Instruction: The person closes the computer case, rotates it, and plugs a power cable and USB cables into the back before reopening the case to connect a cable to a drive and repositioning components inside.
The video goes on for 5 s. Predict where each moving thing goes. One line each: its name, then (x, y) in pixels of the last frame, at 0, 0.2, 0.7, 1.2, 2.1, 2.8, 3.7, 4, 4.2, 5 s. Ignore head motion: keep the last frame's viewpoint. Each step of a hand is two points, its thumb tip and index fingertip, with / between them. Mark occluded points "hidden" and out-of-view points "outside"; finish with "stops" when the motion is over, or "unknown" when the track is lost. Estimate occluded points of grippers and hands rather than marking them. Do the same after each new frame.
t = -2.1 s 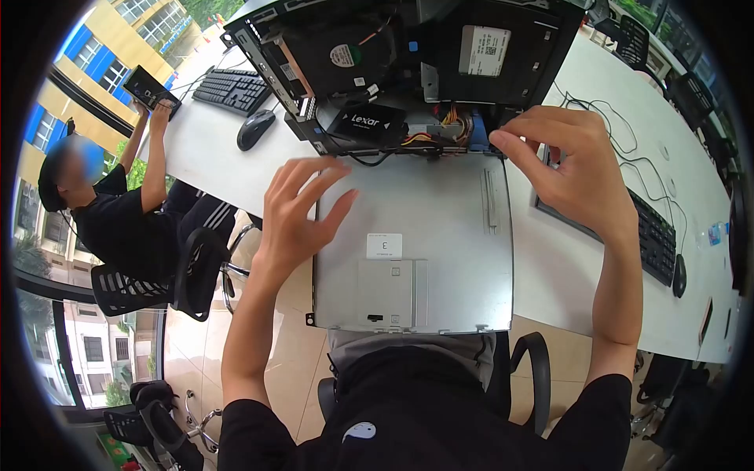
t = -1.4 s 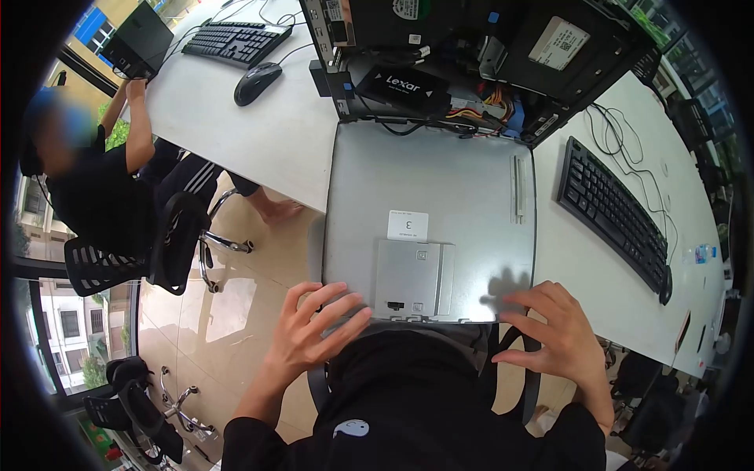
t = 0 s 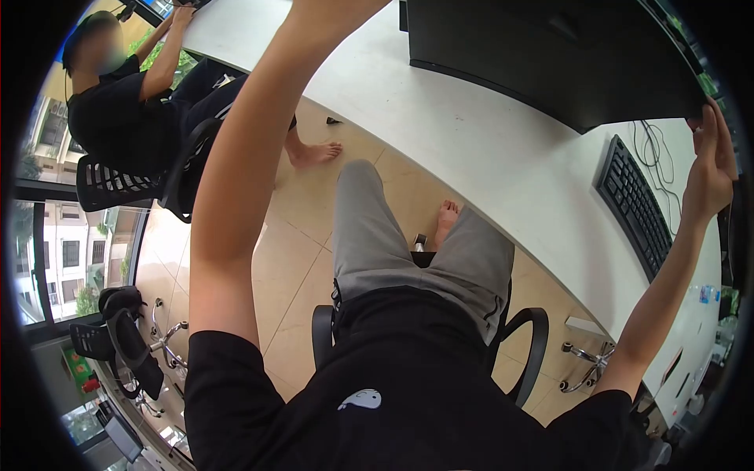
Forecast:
computer case side panel: (554, 53) (554, 49) (541, 29) (538, 35) (538, 39) (538, 37) (536, 34) (535, 30) (530, 28) (529, 22)
black desktop computer case: (545, 25) (545, 25) (545, 25) (545, 25) (545, 25) (545, 25) (545, 25) (545, 25) (548, 0) (546, 0)

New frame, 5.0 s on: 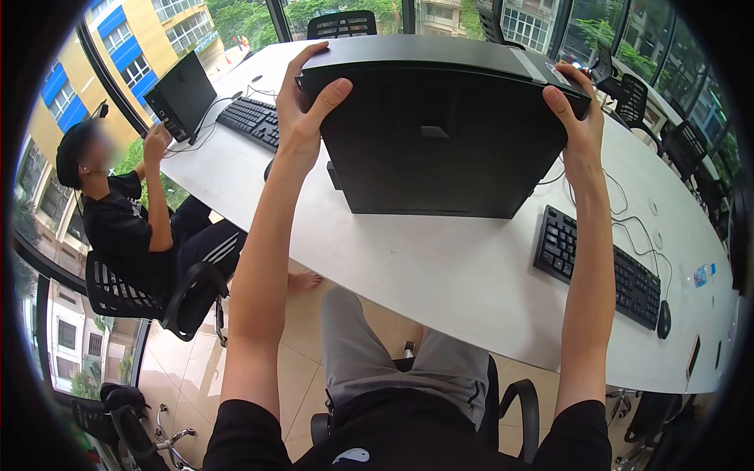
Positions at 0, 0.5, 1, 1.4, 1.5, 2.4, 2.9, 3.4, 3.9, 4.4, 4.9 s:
computer case side panel: (436, 144) (441, 143) (444, 145) (448, 145) (447, 145) (454, 153) (456, 150) (445, 146) (437, 147) (441, 148) (435, 144)
black desktop computer case: (438, 124) (441, 124) (444, 125) (448, 126) (447, 125) (453, 130) (457, 130) (444, 128) (437, 130) stops
left hand: (347, 82)/(328, 46) (347, 77)/(328, 46) (338, 78)/(326, 46) (343, 73)/(326, 46) (344, 72)/(327, 45) (432, 45)/(410, 48) (431, 31)/(404, 46) (426, 23)/(397, 50) (412, 23)/(389, 44) (427, 46)/(392, 35) (367, 90)/(386, 41)
right hand: (547, 90)/(555, 66) (544, 92)/(554, 71) (554, 101)/(555, 73) (545, 94)/(557, 75) (544, 94)/(556, 75) (554, 104)/(557, 73) (537, 117)/(564, 82) (467, 108)/(499, 54) (458, 98)/(478, 51) (451, 89)/(483, 62) (458, 96)/(477, 43)

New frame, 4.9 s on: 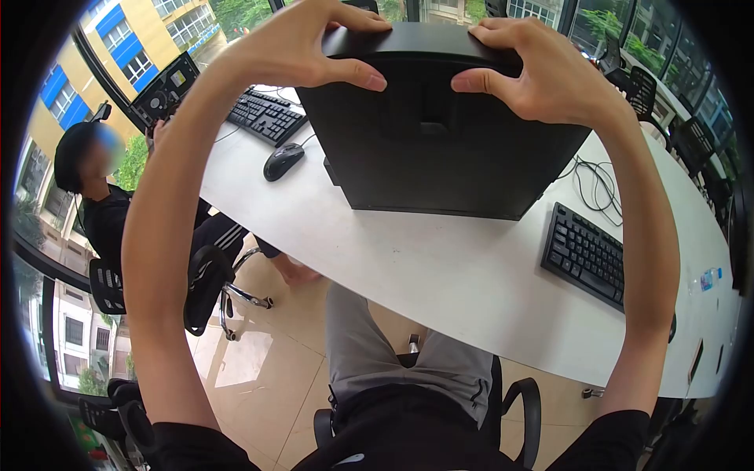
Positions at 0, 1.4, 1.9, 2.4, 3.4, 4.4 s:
computer case side panel: (438, 141) (425, 166) (414, 190) (444, 185) (442, 151) (437, 139)
black desktop computer case: (438, 120) (484, 69) (484, 69) (471, 86) (445, 122) (442, 118)
left hand: (362, 83)/(383, 29) (334, 102)/(304, 44) (291, 174)/(310, 168) (291, 155)/(309, 166) (302, 75)/(299, 53) (308, 73)/(319, 53)
right hand: (463, 89)/(484, 31) (553, 127)/(552, 75) (590, 183)/(587, 154) (575, 150)/(571, 134) (582, 90)/(571, 73) (572, 87)/(559, 86)

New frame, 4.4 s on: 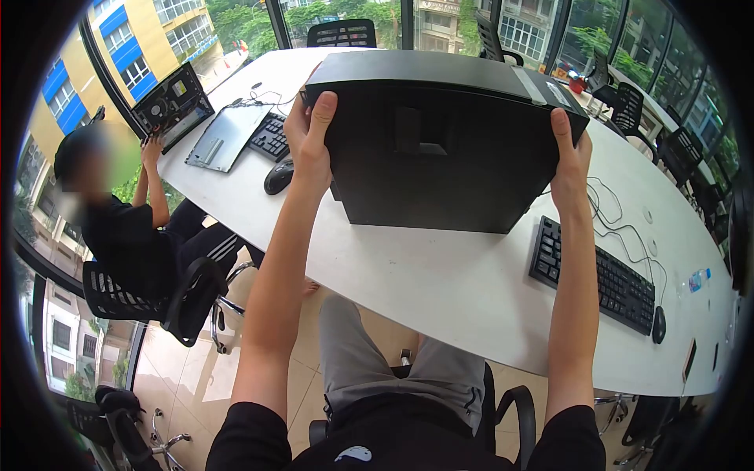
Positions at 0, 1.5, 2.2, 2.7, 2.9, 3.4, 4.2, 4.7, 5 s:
computer case side panel: (434, 158) hidden hidden hidden hidden hidden (331, 236) stops
black desktop computer case: (438, 139) (459, 181) (388, 175) (399, 178) (392, 182) (351, 240) stops
left hand: (322, 93)/(328, 75) (396, 173)/(370, 142) (359, 188)/(351, 165) (333, 52)/(354, 66) (308, 98)/(326, 100) (297, 320)/(317, 315) (198, 380)/(187, 356) (241, 359)/(230, 341) (270, 342)/(259, 328)
right hand: (555, 109)/(544, 108) (512, 336)/(557, 246) (419, 379)/(432, 298) (431, 340)/(426, 305) (435, 338)/(432, 313) (418, 327)/(411, 314) (423, 303)/(425, 297) (425, 300)/(433, 297) (356, 361)/(358, 352)

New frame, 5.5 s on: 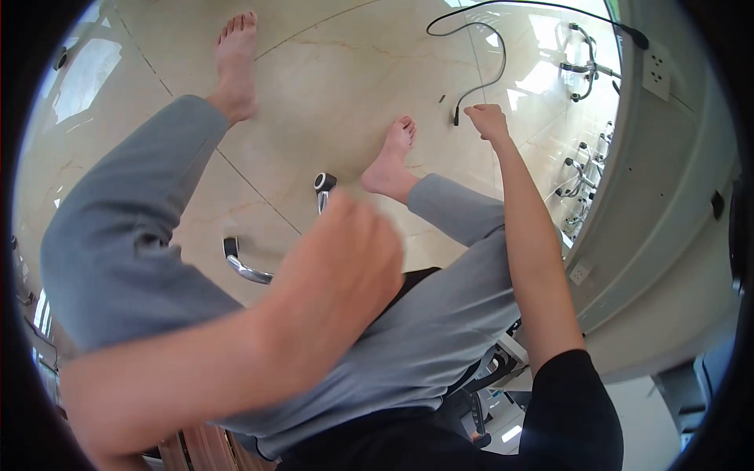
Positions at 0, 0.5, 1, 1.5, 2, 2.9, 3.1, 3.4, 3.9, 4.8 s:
black power cable: (459, 28) (461, 28) (459, 28) (461, 17) (520, 86) (566, 21) (605, 50) (559, 23) hidden hidden
left hand: (349, 272)/(349, 255) (332, 274)/(330, 255) (336, 260)/(332, 237) (384, 253)/(394, 209) (454, 182)/(463, 165) (613, 221)/(627, 167) (600, 230)/(601, 194) (600, 117)/(591, 106) (599, 93)/(595, 78) (587, 87)/(585, 73)
right hand: (465, 110)/(470, 113) (452, 118)/(465, 119) (439, 115)/(441, 120) (554, 106)/(548, 111) (660, 150)/(650, 158) (611, 203)/(610, 184) (599, 226)/(594, 202) (554, 326)/(542, 298) (601, 432)/(597, 417) (713, 209)/(706, 202)

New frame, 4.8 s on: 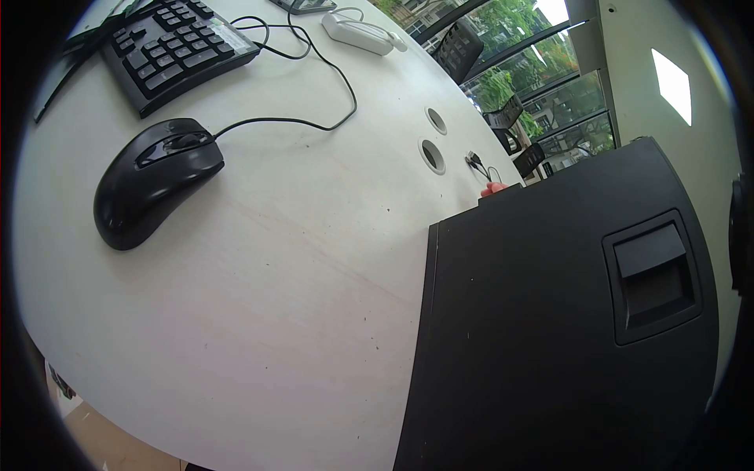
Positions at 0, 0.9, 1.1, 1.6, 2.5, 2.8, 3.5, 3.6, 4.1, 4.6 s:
black desktop computer case: (565, 324) (565, 324) (565, 324) (565, 324) (579, 361) (609, 369) (542, 378) (548, 385) (534, 403) (550, 396)
black power cable: hidden (478, 144) (494, 150) (599, 216) (554, 250) (551, 246) (524, 261) (521, 264) stops
left hand: (296, 292)/(293, 278) (303, 289)/(299, 271) (306, 292)/(302, 273) (280, 432)/(277, 402) (644, 287)/(667, 179) (652, 347)/(678, 238) unknown
right hand: (490, 186)/(483, 188) (538, 128)/(515, 131) (604, 151)/(580, 142) (637, 204)/(620, 190) (550, 264)/(563, 234) (548, 261)/(557, 229) (506, 316)/(501, 314) (505, 318)/(501, 317) (505, 320)/(501, 324) (503, 319)/(497, 314)

